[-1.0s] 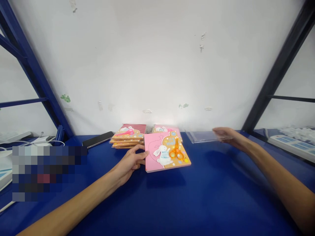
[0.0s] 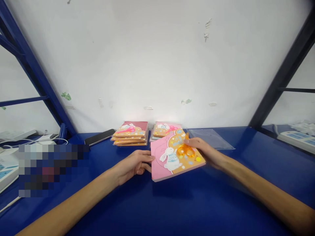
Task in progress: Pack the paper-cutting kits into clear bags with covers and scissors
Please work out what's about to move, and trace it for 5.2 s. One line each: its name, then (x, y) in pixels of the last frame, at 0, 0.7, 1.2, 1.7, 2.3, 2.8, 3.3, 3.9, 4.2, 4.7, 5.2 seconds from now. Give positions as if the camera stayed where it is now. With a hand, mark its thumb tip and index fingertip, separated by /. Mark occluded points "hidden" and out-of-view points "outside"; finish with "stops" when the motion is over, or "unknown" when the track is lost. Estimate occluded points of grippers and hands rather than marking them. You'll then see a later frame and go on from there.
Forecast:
pink paper stack: (175, 156) (177, 165) (174, 175) (168, 175) (170, 174) (171, 174) (172, 174) (170, 173) (172, 173) (169, 178) (169, 178)
rabbit cover card: (182, 153) (189, 157) (200, 145) (216, 152) (220, 174) (222, 161) stops
orange scissors: (186, 149) (192, 146) (188, 201) (188, 201) (188, 201) (188, 201) (188, 201) (191, 201) (184, 190) (181, 174) (178, 178)
left hand: (159, 157)/(162, 158) (163, 160)/(166, 159) (162, 167)/(163, 163) (155, 163)/(156, 162) (156, 161)/(156, 162) (156, 163)/(157, 162) (156, 160)/(157, 162) (156, 162)/(155, 164) (157, 161)/(154, 165) (148, 149)/(145, 156) (132, 141)/(135, 130)
right hand: (182, 142)/(183, 154) (187, 138)/(185, 147) (201, 126)/(197, 133) (214, 130)/(216, 141) (219, 158)/(245, 172) (219, 143)/(234, 154) unknown

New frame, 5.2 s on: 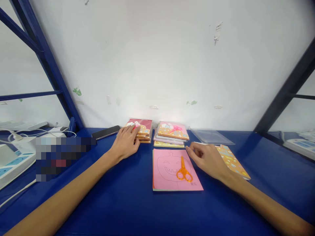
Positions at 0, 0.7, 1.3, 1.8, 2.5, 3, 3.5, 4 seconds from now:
red paper stack: (139, 126) (137, 130) (137, 133) (155, 135) (169, 156) (180, 149) (184, 141) (199, 134)
clear plastic bag: (138, 127) (136, 131) (136, 133) (154, 135) (168, 156) (163, 154) (155, 148) (153, 139)
rabbit cover card: (137, 128) (134, 134) (134, 137) (147, 141) (157, 159) (168, 149) (174, 140) (189, 130)
pink scissors: hidden hidden hidden (146, 142) (158, 157) (164, 144) (170, 138) (180, 129)
left hand: (137, 137)/(140, 127) (138, 140)/(141, 133) (136, 140)/(145, 130) (149, 143)/(162, 139) (157, 157)/(173, 160) (151, 145)/(161, 141) (146, 139)/(155, 138) (139, 135)/(149, 130)
right hand: (187, 148)/(197, 158) (188, 147)/(198, 157) (189, 147)/(198, 156) (191, 149)/(185, 141) (186, 148)/(183, 152) (188, 142)/(185, 145) (195, 137)/(193, 141) (210, 133)/(214, 136)

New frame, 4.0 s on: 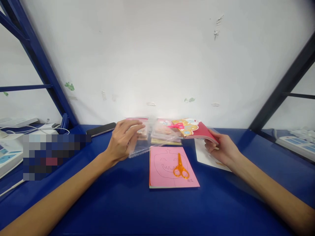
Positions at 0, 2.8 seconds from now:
red paper stack: (196, 131) (199, 123)
clear plastic bag: (150, 136) (131, 125)
rabbit cover card: (186, 127) (114, 184)
pink scissors: (177, 126) (164, 138)
left hand: (136, 132)/(145, 127) (119, 156)/(115, 154)

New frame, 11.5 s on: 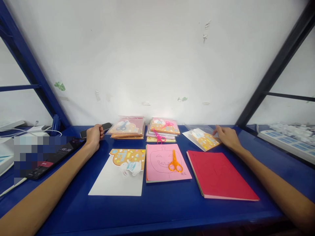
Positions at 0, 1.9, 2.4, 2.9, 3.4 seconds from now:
right hand: (216, 126)/(213, 136) (213, 129)/(213, 134) (215, 127)/(215, 128) (214, 124)/(212, 122) (208, 128)/(205, 127)

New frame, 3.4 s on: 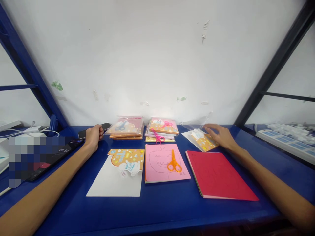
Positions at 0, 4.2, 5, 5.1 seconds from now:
clear plastic bag: (199, 127) hidden (230, 132) (230, 132)
rabbit cover card: (201, 140) (269, 228) (245, 211) (259, 217)
red paper stack: (219, 174) (212, 154) (207, 182) (211, 183)
left hand: (102, 122)/(104, 126) (204, 146)/(200, 141) (222, 184)/(209, 178) (228, 188)/(209, 176)
right hand: (206, 128)/(204, 127) outside (302, 214)/outside (288, 219)/outside

